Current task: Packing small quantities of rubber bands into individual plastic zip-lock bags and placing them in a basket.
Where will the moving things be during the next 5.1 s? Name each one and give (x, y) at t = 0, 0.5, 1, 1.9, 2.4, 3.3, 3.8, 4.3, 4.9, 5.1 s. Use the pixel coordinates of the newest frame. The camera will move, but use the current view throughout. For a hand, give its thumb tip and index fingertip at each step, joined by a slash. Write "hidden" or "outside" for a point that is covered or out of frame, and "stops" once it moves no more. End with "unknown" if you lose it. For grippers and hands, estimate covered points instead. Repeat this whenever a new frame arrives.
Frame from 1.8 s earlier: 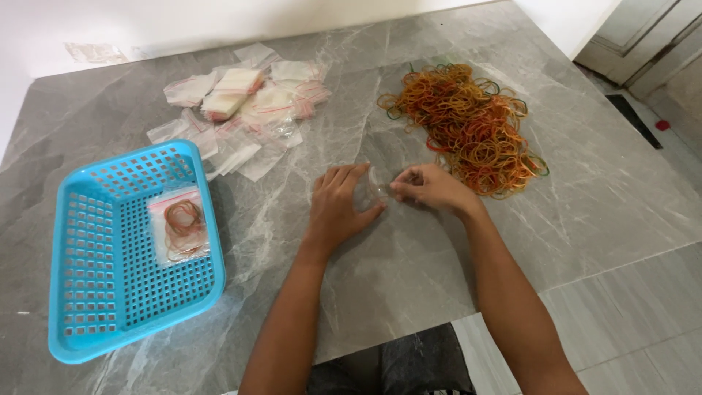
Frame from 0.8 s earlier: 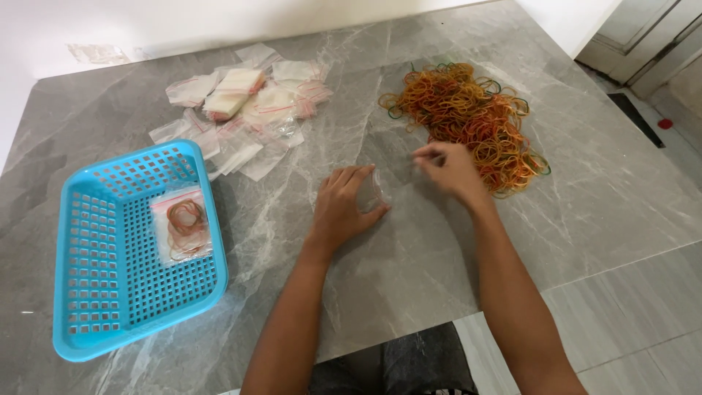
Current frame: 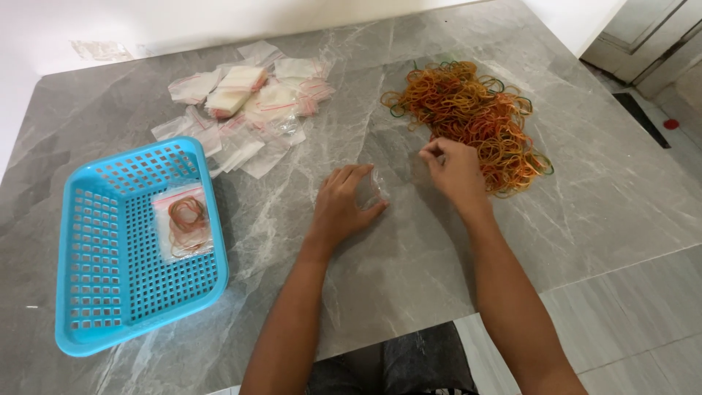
orange rubber band: (423, 158) (392, 171) (384, 174) (380, 176) (378, 179) (373, 187) (374, 188) (375, 188) hidden hidden
right hand: (421, 153)/(423, 155) (392, 163)/(394, 164) (393, 158)/(394, 159) (388, 160)/(389, 161) (382, 170)/(386, 169) (377, 181)/(378, 179) (378, 179)/(381, 177) (378, 186)/(381, 179) (371, 192)/(373, 191) (371, 192)/(374, 193)

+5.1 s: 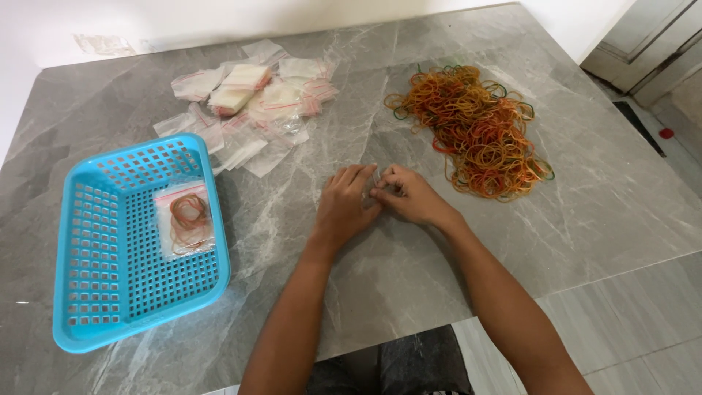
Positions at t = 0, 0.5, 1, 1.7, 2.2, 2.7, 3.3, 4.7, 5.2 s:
orange rubber band: hidden hidden hidden hidden hidden hidden (487, 163) (381, 167) (380, 175)
left hand: (379, 200)/(376, 168) (362, 173)/(363, 167) (377, 214)/(380, 179) (388, 212)/(376, 164) (388, 201)/(371, 157) (389, 202)/(374, 164) (388, 203)/(372, 166) (386, 191)/(369, 168) (388, 193)/(372, 165)
right hand: (374, 192)/(376, 193) (382, 187)/(381, 187) (376, 202)/(373, 208) (383, 187)/(389, 205) (395, 173)/(379, 180) (494, 152)/(491, 148) (490, 163)/(489, 165) (393, 169)/(395, 162) (387, 178)/(388, 166)

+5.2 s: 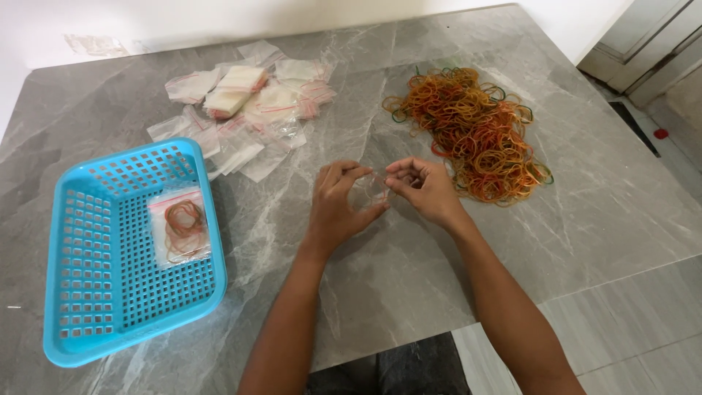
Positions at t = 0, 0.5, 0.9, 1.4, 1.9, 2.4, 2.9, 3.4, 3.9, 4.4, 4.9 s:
orange rubber band: hidden hidden hidden hidden hidden hidden hidden hidden (469, 156) (409, 173) (392, 190)
right hand: (386, 184)/(388, 171) (382, 187)/(380, 166) (384, 188)/(382, 162) (381, 189)/(389, 186) (386, 184)/(393, 179) (383, 183)/(394, 179) (379, 193)/(384, 180) (463, 150)/(468, 146) (470, 150)/(475, 150) (417, 167)/(418, 164) (400, 189)/(400, 187)

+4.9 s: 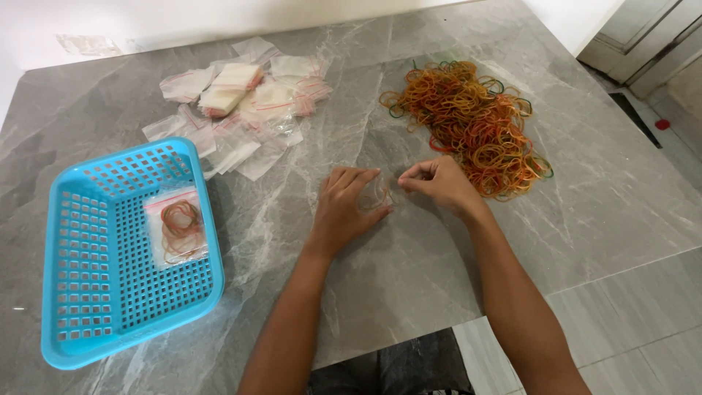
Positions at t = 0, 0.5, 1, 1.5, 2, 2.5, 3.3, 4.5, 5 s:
clear zip-lock bag: (374, 194) (377, 197) (375, 194) (374, 192) (373, 189) (367, 188) (376, 173) (368, 201) (368, 205)
left hand: (390, 208)/(379, 172) (390, 209)/(383, 177) (387, 205)/(379, 172) (388, 203)/(377, 172) (384, 198)/(372, 170) (383, 191)/(365, 160) (355, 168)/(350, 153) (365, 213)/(384, 180) (370, 217)/(382, 192)
right hand: (398, 185)/(398, 184) (384, 189)/(389, 179) (393, 184)/(385, 164) (389, 185)/(392, 170) (388, 175)/(390, 178) (374, 190)/(376, 187) (396, 168)/(393, 170) (386, 187)/(379, 200) (383, 193)/(373, 199)

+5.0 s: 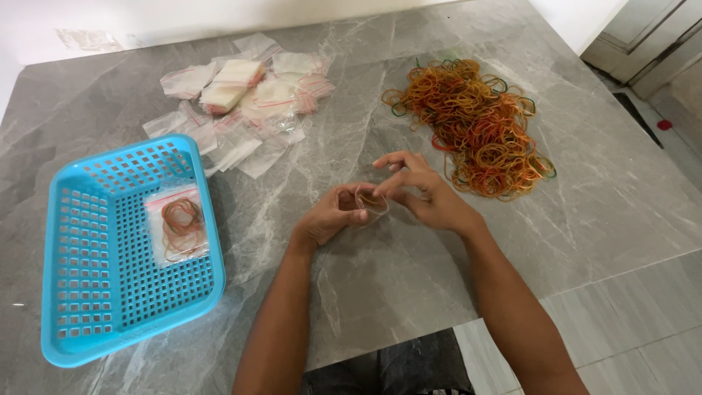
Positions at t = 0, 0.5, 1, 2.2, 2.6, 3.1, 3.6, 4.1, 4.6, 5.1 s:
orange rubber band: hidden hidden (472, 162) (445, 142) (405, 174) (388, 192) (382, 189) (381, 192) (376, 193) hidden
left hand: (371, 215)/(384, 191) (375, 216)/(383, 180) (376, 218)/(384, 178) (384, 219)/(387, 182) (396, 210)/(378, 164) (397, 217)/(385, 173) (393, 209)/(378, 170) (398, 210)/(385, 173) (390, 200)/(378, 168) (393, 199)/(374, 167)
right hand: (385, 191)/(375, 198) (492, 157)/(500, 158) (476, 157)/(480, 157) (458, 134)/(459, 134) (419, 169)/(417, 168) (387, 189)/(395, 182) (391, 183)/(380, 180) (382, 186)/(390, 182) (385, 187)/(382, 182) (381, 180)/(371, 191)

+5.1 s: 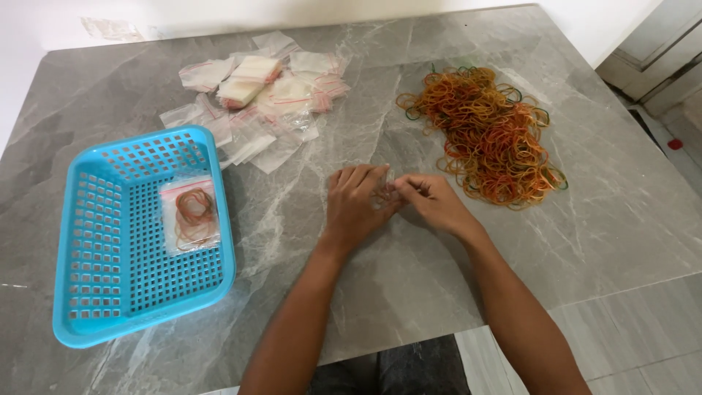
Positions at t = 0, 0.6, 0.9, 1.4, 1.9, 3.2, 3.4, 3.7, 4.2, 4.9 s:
clear zip-lock bag: (383, 194) (384, 205) (383, 203) (386, 201) (393, 213) (381, 212) (384, 213) (389, 213) (392, 170) (215, 208)
left hand: (405, 202)/(388, 169) (387, 179)/(384, 171) (383, 176)/(383, 172) (382, 173)/(383, 170) (398, 185)/(396, 180) (379, 179)/(378, 180) (380, 180)/(380, 179) (381, 182)/(380, 178) (360, 166)/(370, 164) (279, 164)/(286, 169)
right hand: (395, 182)/(384, 193) (401, 193)/(401, 184) (401, 191)/(402, 179) (409, 194)/(406, 182) (398, 193)/(401, 191) (405, 199)/(409, 205) (406, 198)/(412, 206) (414, 203)/(422, 213) (421, 169)/(420, 173) (232, 184)/(238, 183)

